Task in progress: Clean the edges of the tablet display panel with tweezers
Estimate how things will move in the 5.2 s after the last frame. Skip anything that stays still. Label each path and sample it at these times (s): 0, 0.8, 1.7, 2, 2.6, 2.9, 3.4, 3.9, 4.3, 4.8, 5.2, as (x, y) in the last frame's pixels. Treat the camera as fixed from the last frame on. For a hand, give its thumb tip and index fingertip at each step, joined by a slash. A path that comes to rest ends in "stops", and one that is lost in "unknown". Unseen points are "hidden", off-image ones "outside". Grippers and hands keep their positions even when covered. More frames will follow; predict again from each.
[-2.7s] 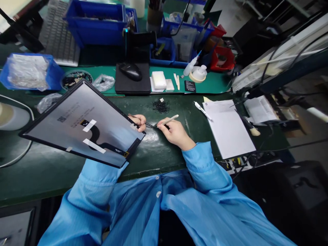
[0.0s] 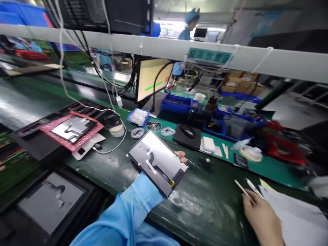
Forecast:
tablet display panel: hidden (163, 173) (155, 163) (158, 166) (161, 166) (161, 167) (161, 166) (162, 166) stops
metal tweezers: hidden (199, 162) (200, 182) stops

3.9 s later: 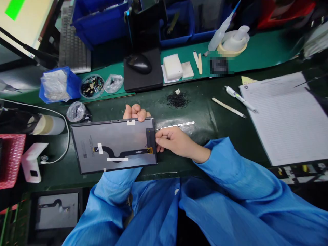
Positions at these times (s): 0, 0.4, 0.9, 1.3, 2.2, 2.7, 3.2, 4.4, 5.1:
tablet display panel: (116, 145) (114, 149) (115, 150) (118, 147) (116, 151) (119, 145) (120, 145) (118, 153) (124, 146)
left hand: (125, 107)/(136, 111) (122, 107)/(135, 114) (122, 109)/(135, 116) (118, 107)/(132, 117) (117, 107)/(133, 119) (118, 106)/(130, 118) (118, 105)/(131, 118) (114, 108)/(130, 119) (127, 106)/(143, 111)
right hand: (155, 143)/(156, 145) (158, 145)/(156, 144) (158, 144)/(156, 142) (155, 144)/(154, 143) (159, 142)/(157, 142) (152, 148)/(149, 143) (153, 142)/(151, 143) (160, 140)/(156, 140) (155, 145)/(167, 148)

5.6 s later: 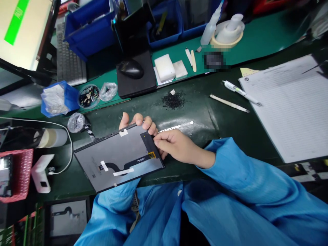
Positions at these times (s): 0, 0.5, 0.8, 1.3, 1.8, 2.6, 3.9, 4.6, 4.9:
right hand: (154, 143)/(160, 151) (159, 146)/(159, 150) (159, 146)/(158, 149) (156, 145)/(154, 149) (156, 146)/(155, 150) (156, 146)/(156, 151) (158, 147)/(159, 151) (157, 146)/(156, 152) (155, 146)/(154, 148)

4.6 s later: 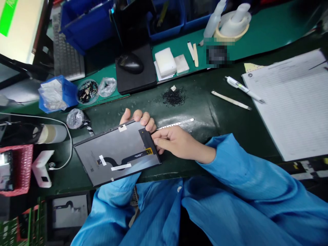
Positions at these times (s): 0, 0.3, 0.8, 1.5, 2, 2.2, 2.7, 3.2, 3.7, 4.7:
tablet display panel: (118, 152) (118, 152) (114, 153) (109, 158) (114, 156) (115, 154) stops
left hand: (123, 108)/(135, 123) (123, 109)/(136, 123) (124, 106)/(139, 124) (132, 105)/(144, 123) (126, 105)/(138, 122) (124, 106)/(136, 122) (122, 108)/(135, 120) (124, 109)/(132, 120) (125, 109)/(135, 122) (121, 108)/(132, 120)
right hand: (156, 143)/(155, 148) (154, 142)/(153, 144) (154, 143)/(154, 144) (158, 142)/(160, 143) (157, 141)/(158, 141) (157, 142)/(157, 142) (158, 143)/(157, 143) (154, 138)/(155, 139) (151, 139)/(154, 143) (154, 139)/(156, 143)

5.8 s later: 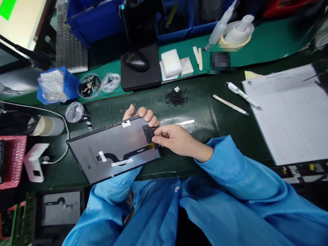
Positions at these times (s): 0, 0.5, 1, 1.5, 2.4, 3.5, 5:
left hand: (129, 104)/(139, 118) (124, 104)/(135, 115) (122, 103)/(130, 113) stops
right hand: (152, 139)/(154, 141) (155, 134)/(154, 139) (156, 138)/(156, 144) (157, 133)/(157, 136) (155, 137)/(153, 140) (156, 133)/(153, 130) (156, 144)/(156, 147)

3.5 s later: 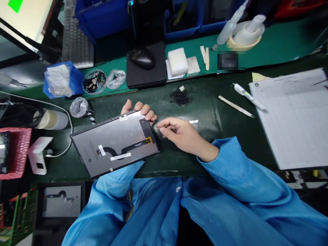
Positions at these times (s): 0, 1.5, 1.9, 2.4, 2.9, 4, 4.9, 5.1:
right hand: (159, 131)/(156, 129) (159, 142)/(159, 146) (160, 144)/(160, 147) (156, 139)/(154, 137) (160, 140)/(159, 143) (156, 141)/(154, 135) (162, 150)/(163, 154) (163, 154)/(165, 158)

